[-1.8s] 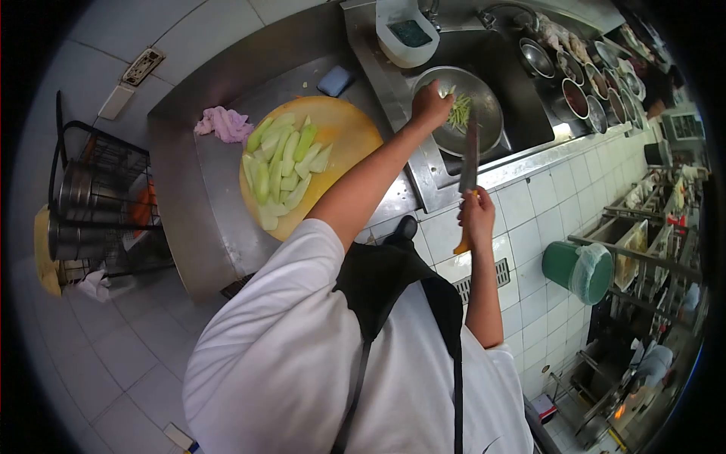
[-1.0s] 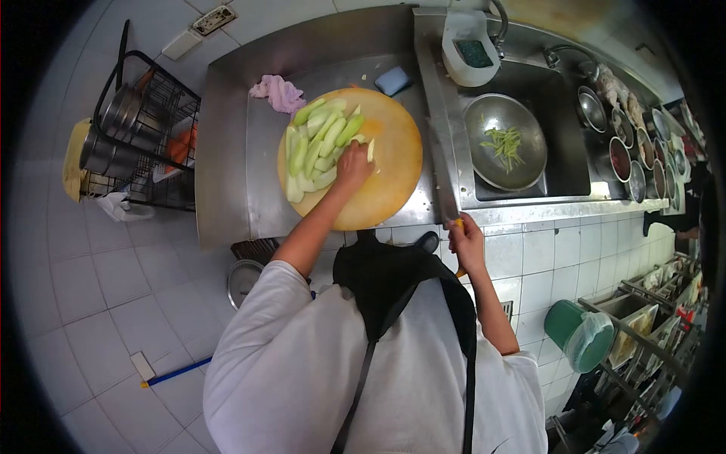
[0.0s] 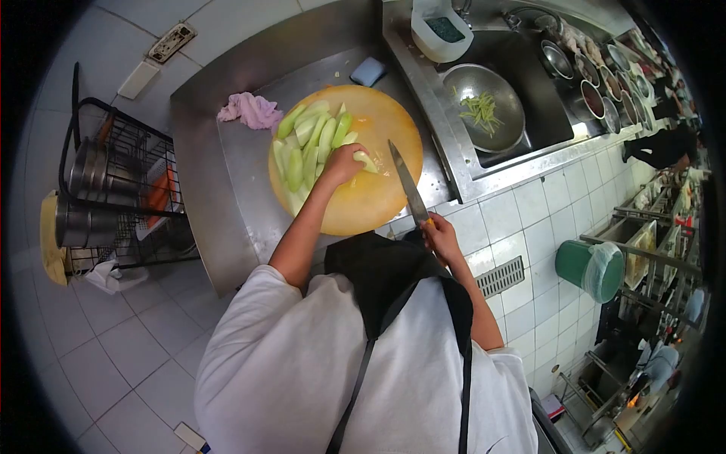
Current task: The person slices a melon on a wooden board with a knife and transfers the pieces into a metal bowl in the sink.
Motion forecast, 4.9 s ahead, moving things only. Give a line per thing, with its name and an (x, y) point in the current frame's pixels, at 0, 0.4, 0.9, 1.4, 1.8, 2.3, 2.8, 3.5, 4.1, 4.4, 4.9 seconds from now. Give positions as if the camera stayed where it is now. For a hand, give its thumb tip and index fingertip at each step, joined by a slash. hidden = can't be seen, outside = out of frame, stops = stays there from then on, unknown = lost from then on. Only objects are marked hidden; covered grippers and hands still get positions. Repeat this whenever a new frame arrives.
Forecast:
kitchen knife with orange handle: (414, 199) (432, 195) (429, 186) (372, 90) (373, 92) (402, 113) (411, 137) (413, 129) (413, 129) (413, 129) (445, 167)
pale green melon piece: (365, 161) (400, 162) stops
left hand: (362, 165)/(365, 156) (382, 150)/(382, 131) (294, 227)/(304, 227) (330, 237)/(354, 246) (319, 230)/(348, 230) (312, 235)/(336, 229) (311, 236)/(341, 233) (310, 234)/(343, 232) (312, 233)/(344, 231) (316, 233)/(346, 229) (335, 230)/(360, 225)
right hand: (423, 223)/(421, 220) (435, 219)/(434, 216) (427, 219)/(437, 215) (380, 109)/(382, 97) (380, 110)/(391, 102) (405, 135)/(416, 131) (416, 162)/(420, 156) (418, 156)/(422, 153) (418, 155)/(425, 153) (416, 154)/(422, 152) (445, 197)/(448, 194)

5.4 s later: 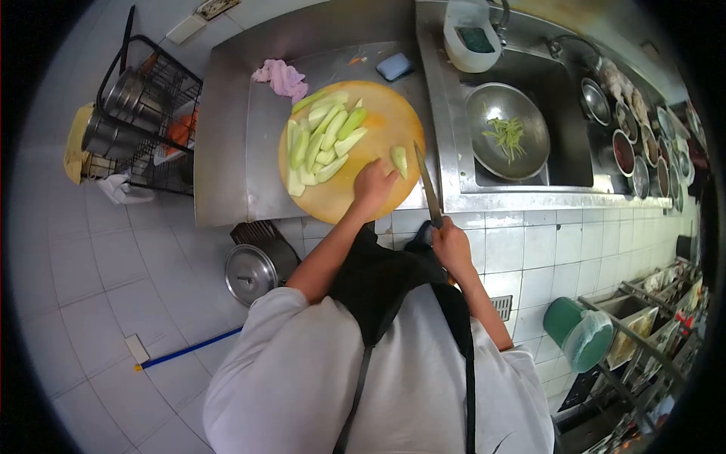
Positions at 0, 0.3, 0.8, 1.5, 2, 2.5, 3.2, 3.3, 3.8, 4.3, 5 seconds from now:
kitchen knife with orange handle: (432, 201) (425, 210) (404, 208) (420, 210) (407, 210) (403, 207) (398, 205) (399, 206) (394, 207) (397, 198) (399, 199)
left hand: (396, 171)/(384, 169) (403, 158)/(396, 144) (395, 153)/(395, 147) (402, 163)/(397, 149) (399, 156)/(398, 142) (395, 154)/(397, 147) stops
right hand: (434, 229)/(442, 227) (428, 238)/(436, 236) (402, 234)/(410, 233) (411, 233)/(419, 234) (404, 236)/(412, 238) (398, 237)/(405, 238) (394, 235)/(399, 236) (393, 234)/(397, 235) (390, 230)/(397, 228) (393, 224)/(397, 222) (395, 224)/(401, 223)

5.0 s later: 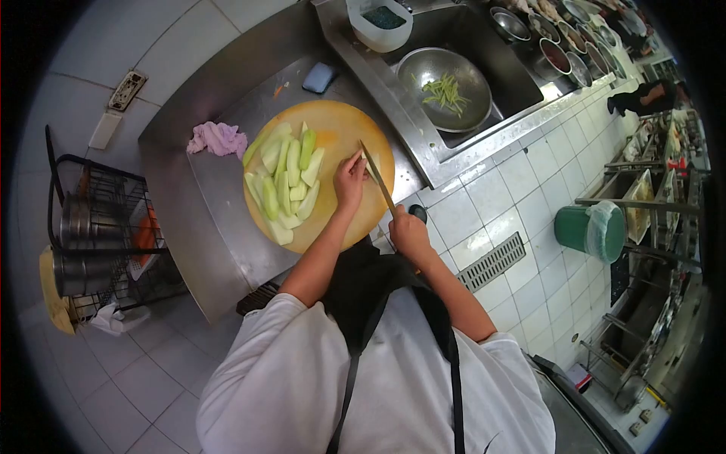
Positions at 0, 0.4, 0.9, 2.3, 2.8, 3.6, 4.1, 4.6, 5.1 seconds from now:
kitchen knife with orange handle: (387, 196) (386, 188) (386, 193) (386, 198) (379, 185) (401, 191) (396, 204) (397, 207) (398, 196)
right hand: (395, 221)/(400, 217) (397, 213)/(402, 211) (397, 221)/(402, 217) (395, 224)/(401, 221) (389, 211)/(392, 210) (407, 215)/(412, 216) (402, 231)/(409, 230) (405, 232)/(410, 231) (411, 224)/(416, 223)

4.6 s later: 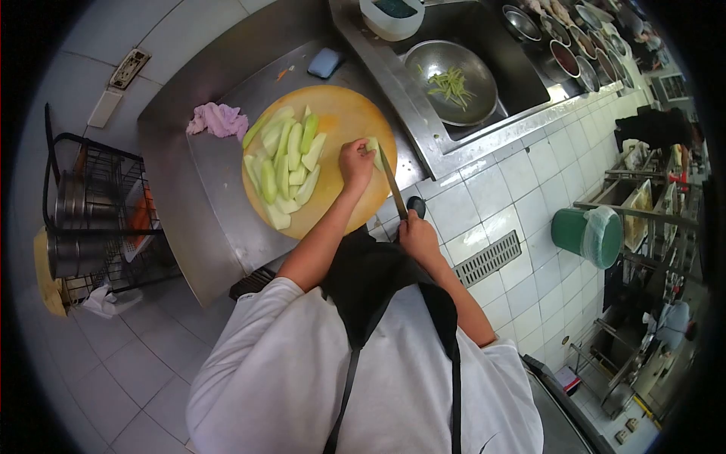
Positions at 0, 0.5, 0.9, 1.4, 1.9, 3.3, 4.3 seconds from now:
kitchen knife with orange handle: (397, 196) (399, 185) (399, 182) (397, 179) (396, 172) (394, 172) (399, 180)
right hand: (404, 222)/(410, 221) (410, 214)/(416, 213) (411, 210)/(415, 210) (411, 207)/(414, 204) (411, 197)/(413, 197) (408, 196)/(411, 194) (414, 203)/(417, 201)

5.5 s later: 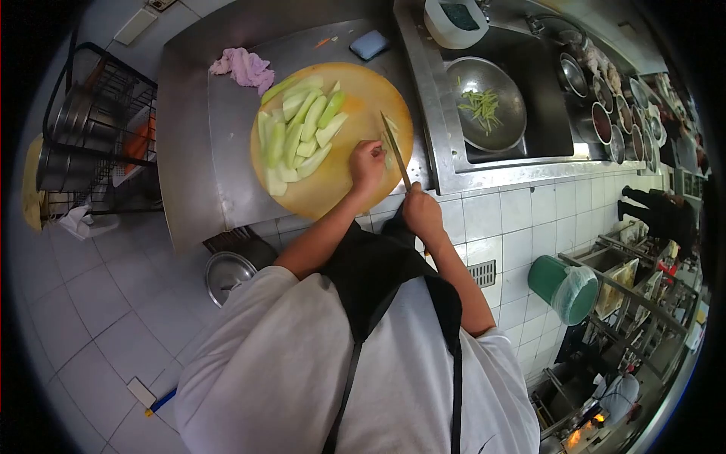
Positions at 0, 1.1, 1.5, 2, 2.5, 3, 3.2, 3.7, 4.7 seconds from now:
kitchen knife with orange handle: (403, 170) (400, 173) (400, 173) (399, 176) (397, 169) (409, 168) (409, 172) (440, 190) (393, 174)
pale green melon piece: (388, 142) (389, 139) (391, 142) (390, 139) (391, 137) (390, 134) (394, 138) (389, 141) (372, 134)
left hand: (382, 150)/(379, 143) (380, 149)/(380, 146) (381, 153)/(378, 148) (380, 152)/(379, 151) (385, 158)/(381, 151) (378, 148)/(378, 130) (389, 167)/(409, 153) (369, 149)/(367, 130) (382, 138)/(366, 125)
right hand: (410, 195)/(414, 195) (410, 194)/(416, 193) (412, 200)/(415, 197) (413, 203)/(414, 199) (409, 193)/(412, 190) (422, 189)/(429, 183) (425, 192)/(431, 183) (446, 219)/(454, 217) (400, 188)/(398, 193)

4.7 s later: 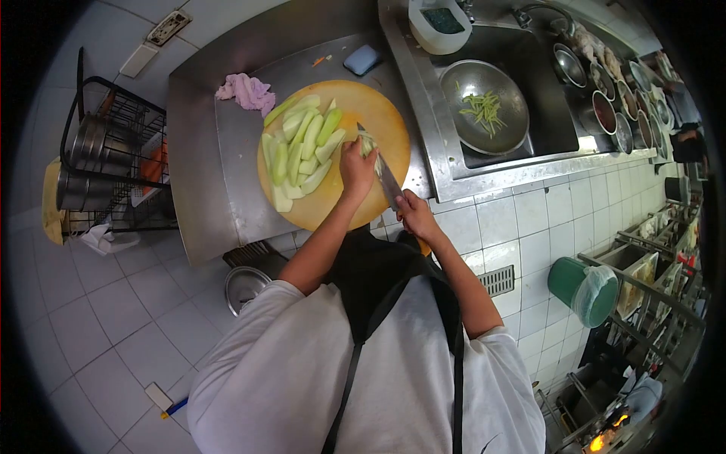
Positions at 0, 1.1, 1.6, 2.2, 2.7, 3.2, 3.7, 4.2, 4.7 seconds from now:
kitchen knife with orange handle: (390, 185) (509, 145) (403, 200) (401, 202) (478, 182) (538, 186) (514, 199) (419, 190) (410, 192)
pale green melon piece: (368, 148) (484, 109) hidden hidden hidden hidden hidden hidden hidden
green melon wedge: (329, 126) (329, 126) (329, 126) (329, 126) (329, 126) (329, 126) (329, 126) (330, 120) (384, 146)
left hand: (377, 151)/(361, 139) (343, 183)/(338, 174) (360, 162)/(356, 155) (361, 157)/(359, 155) (456, 84)/(457, 79) (502, 121)/(532, 111) (381, 133)/(379, 120) (338, 123)/(335, 115) (389, 156)/(378, 138)
right hand: (398, 198)/(397, 204) (505, 157)/(505, 154) (412, 216)/(411, 219) (413, 216)/(413, 218) (482, 194)/(478, 197) (542, 188)/(538, 191) (514, 218)/(512, 217) (429, 216)/(434, 216) (413, 212)/(420, 215)

